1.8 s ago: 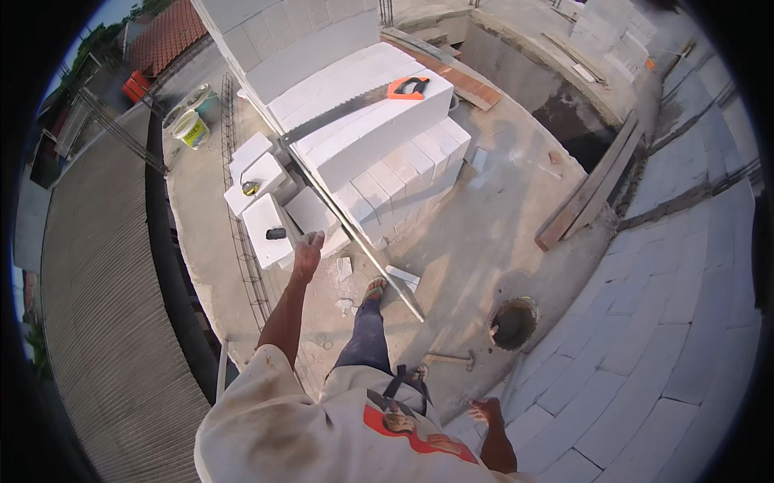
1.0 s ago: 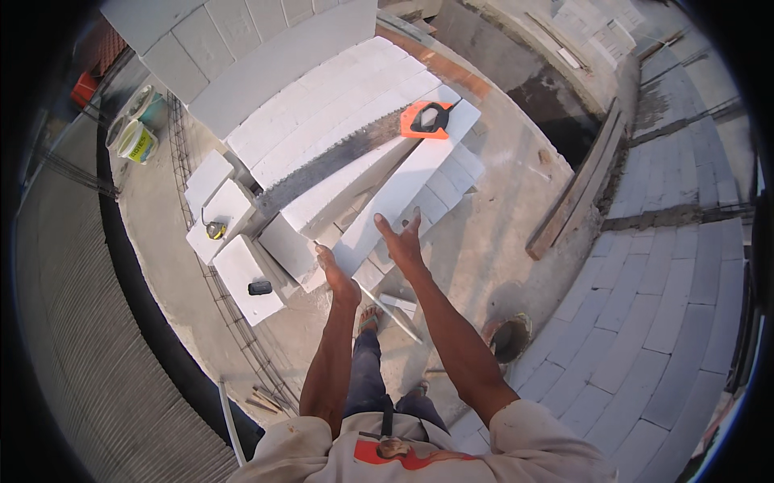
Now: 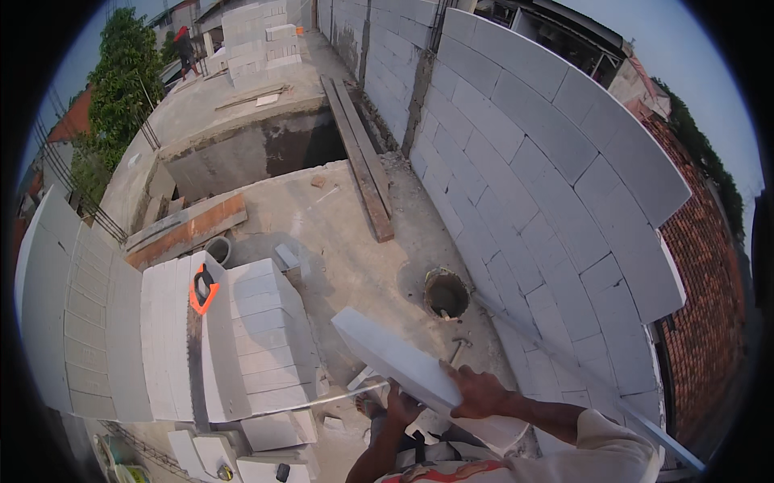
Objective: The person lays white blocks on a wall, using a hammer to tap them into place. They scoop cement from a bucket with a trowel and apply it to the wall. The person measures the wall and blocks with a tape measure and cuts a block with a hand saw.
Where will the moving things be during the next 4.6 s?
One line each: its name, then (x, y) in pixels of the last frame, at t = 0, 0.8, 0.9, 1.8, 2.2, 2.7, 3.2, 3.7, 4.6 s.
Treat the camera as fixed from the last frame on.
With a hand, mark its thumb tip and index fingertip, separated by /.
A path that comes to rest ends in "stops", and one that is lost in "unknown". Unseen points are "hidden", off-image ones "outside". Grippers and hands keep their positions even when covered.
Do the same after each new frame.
white block: (417, 374) (597, 407) (617, 402) (671, 370) (666, 366) (659, 361) (652, 362) (647, 364) (643, 362)
left hand: (388, 378)/(414, 378) (553, 400)/(554, 393) (576, 390)/(578, 382) (666, 383)/(664, 388) (663, 378)/(654, 386) (658, 372)/(648, 379) (652, 375)/(645, 379) (637, 374)/(632, 376) (643, 365)/(637, 363)
right hand: (453, 414)/(447, 363) (615, 453)/(629, 416) (636, 447)/(653, 409) (702, 421)/(711, 389) (691, 422)/(699, 387) (686, 418)/(693, 383) stops

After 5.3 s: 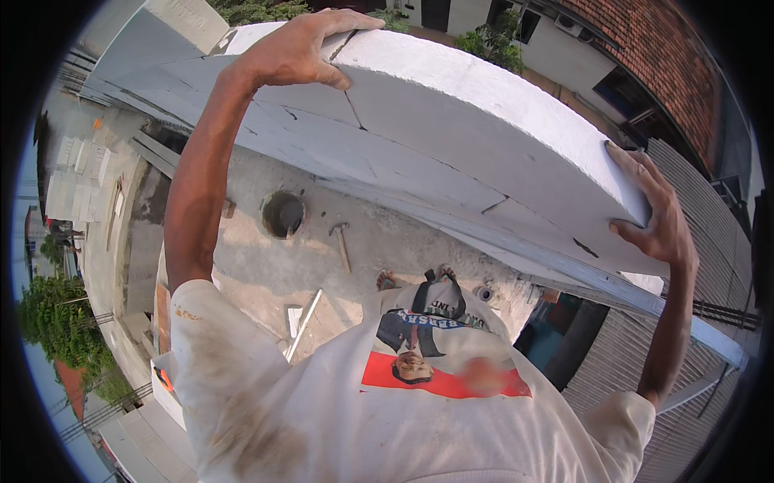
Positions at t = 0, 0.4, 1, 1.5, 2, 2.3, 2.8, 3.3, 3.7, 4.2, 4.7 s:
white block: (502, 133) (499, 147) (537, 159) stops
claw hammer with wooden handle: (342, 244) (342, 244) (342, 244) (342, 244) (342, 244) (342, 244) (343, 240) (356, 262) (382, 300) (526, 333) (605, 319)
left hand: (343, 88)/(363, 28) (317, 93)/(366, 28) (349, 194)/(318, 169) (371, 361)/(367, 363) (381, 334)/(372, 329) (395, 333)/(375, 329) (391, 325)/(381, 328) (372, 325)/(364, 325) (293, 209)/(288, 189) (567, 203)/(624, 141) (571, 201)/(613, 138)
right hand: (619, 233)/(612, 150) (637, 233)/(657, 182) (481, 355)/(482, 358) (474, 301)/(469, 286) (391, 270)/(406, 269) (390, 277)/(392, 272) (349, 260)/(348, 250) (379, 280)/(381, 263) (398, 322)/(407, 309) (503, 345)/(511, 348) (602, 323)/(610, 316)

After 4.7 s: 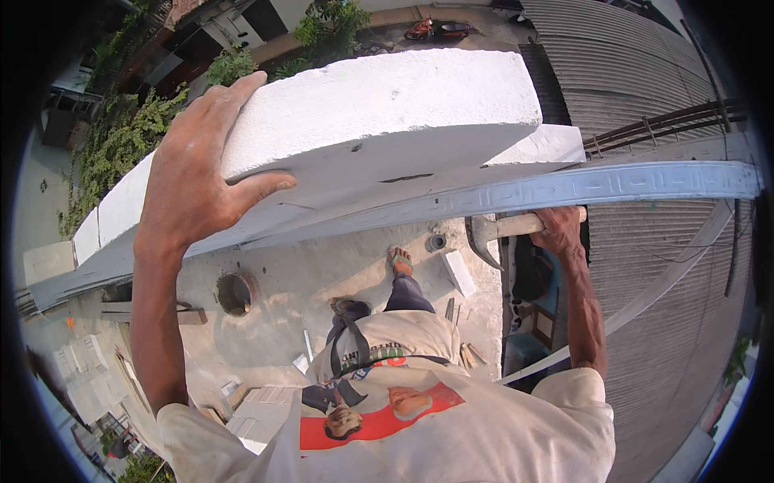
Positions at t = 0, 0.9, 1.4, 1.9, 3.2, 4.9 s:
claw hammer with wooden handle: (518, 226) (495, 223) (547, 227) (527, 215) (247, 277) (350, 194)
left hand: (281, 184)/(259, 80) (283, 189)/(256, 84) (285, 185)/(262, 80) (287, 188)/(261, 79) (137, 225)/(121, 170) (123, 242)/(108, 190)
right hand: (534, 221)/(536, 210) (533, 213)/(530, 196) (550, 240)/(535, 230) (537, 202)/(511, 215) (306, 256)/(255, 268) (392, 243)/(414, 151)

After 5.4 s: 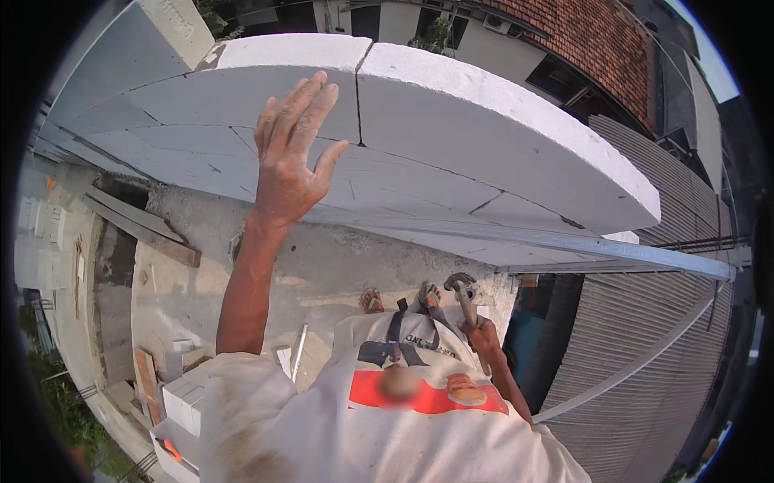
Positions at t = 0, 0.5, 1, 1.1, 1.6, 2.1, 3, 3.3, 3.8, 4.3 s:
claw hammer with wooden handle: (470, 314) (407, 273) (359, 240) (346, 244) (324, 238) stops
cement bucket with yellow handle: (238, 248) (238, 248) (238, 248) (238, 248) (238, 248) (256, 256) stops
pointed trowel: hidden (266, 270) (266, 270) (266, 270) (266, 270) (273, 274) (267, 260) (258, 244) (263, 259) (231, 252)
left hand: (341, 148)/(337, 93) (334, 348)/(353, 352) (318, 331)/(321, 327) (320, 334)/(315, 331) (337, 316)/(322, 327) (329, 319)/(323, 330) (330, 320)/(325, 331) (331, 321)/(326, 332) (329, 321)/(322, 331) (310, 329)/(304, 330)
right hand: (460, 324)/(467, 329) (452, 309)/(454, 307) (357, 254)/(353, 232) (339, 254)/(338, 235) (319, 244)/(317, 235) (269, 268)/(277, 263) (278, 261)/(282, 253) (273, 241)/(276, 239) (281, 264)/(281, 257) (253, 266)/(262, 256)

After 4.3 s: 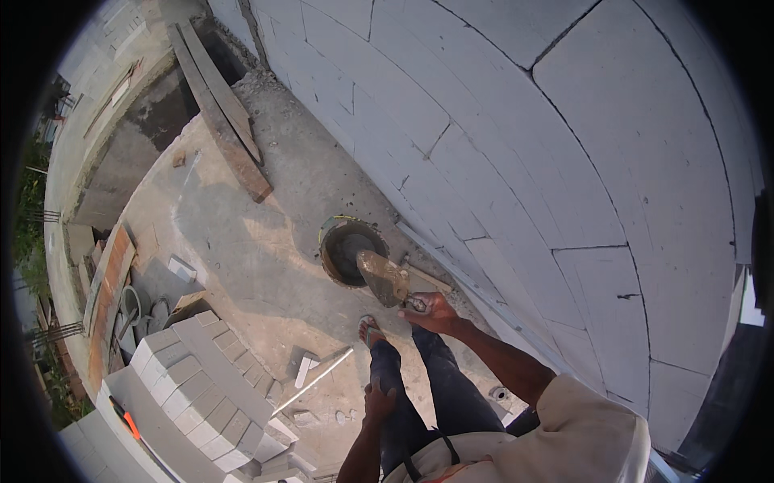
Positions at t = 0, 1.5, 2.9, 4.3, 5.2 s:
cement bucket with yellow handle: (352, 251) (352, 251) (354, 250) (521, 383) (479, 362)
pointed trowel: (387, 283) hidden (440, 353) (543, 410) (716, 412)
left hand: (393, 389)/(377, 380) (350, 343)/(342, 343) (327, 262)/(334, 263) (506, 393)/(498, 383) (464, 370)/(460, 345)
right hand: (401, 315)/(407, 300) (699, 397)/(700, 389) (436, 378)/(439, 383) (519, 428)/(511, 423) (683, 435)/(684, 432)

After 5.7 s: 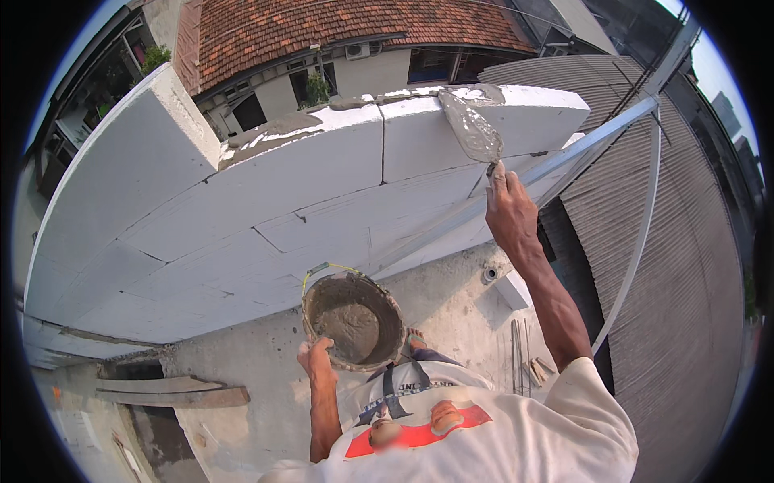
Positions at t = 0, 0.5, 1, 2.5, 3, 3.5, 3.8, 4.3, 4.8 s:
cement bucket with yellow handle: (353, 321) (375, 310) (386, 304) (370, 317) (376, 315) (375, 311) (368, 321) (366, 319) (384, 309)
pointed trowel: (475, 133) (402, 292) (412, 301) (381, 151) (402, 299) (409, 284) (434, 130) (536, 89) (420, 291)
left hand: (327, 340)/(320, 337) (349, 321)/(335, 326) (358, 319)/(342, 322) (344, 334)/(333, 335) (350, 331)/(337, 335) (349, 330)/(337, 334) (341, 337)/(332, 332) (342, 343)/(331, 342) (356, 329)/(342, 332)
right hand: (494, 185)/(499, 162) (423, 315)/(429, 311) (431, 330)/(436, 333) (426, 202)/(422, 170) (425, 314)/(430, 309) (439, 309)/(442, 317) (476, 183)/(480, 177) (560, 127)/(562, 121) (433, 309)/(437, 304)

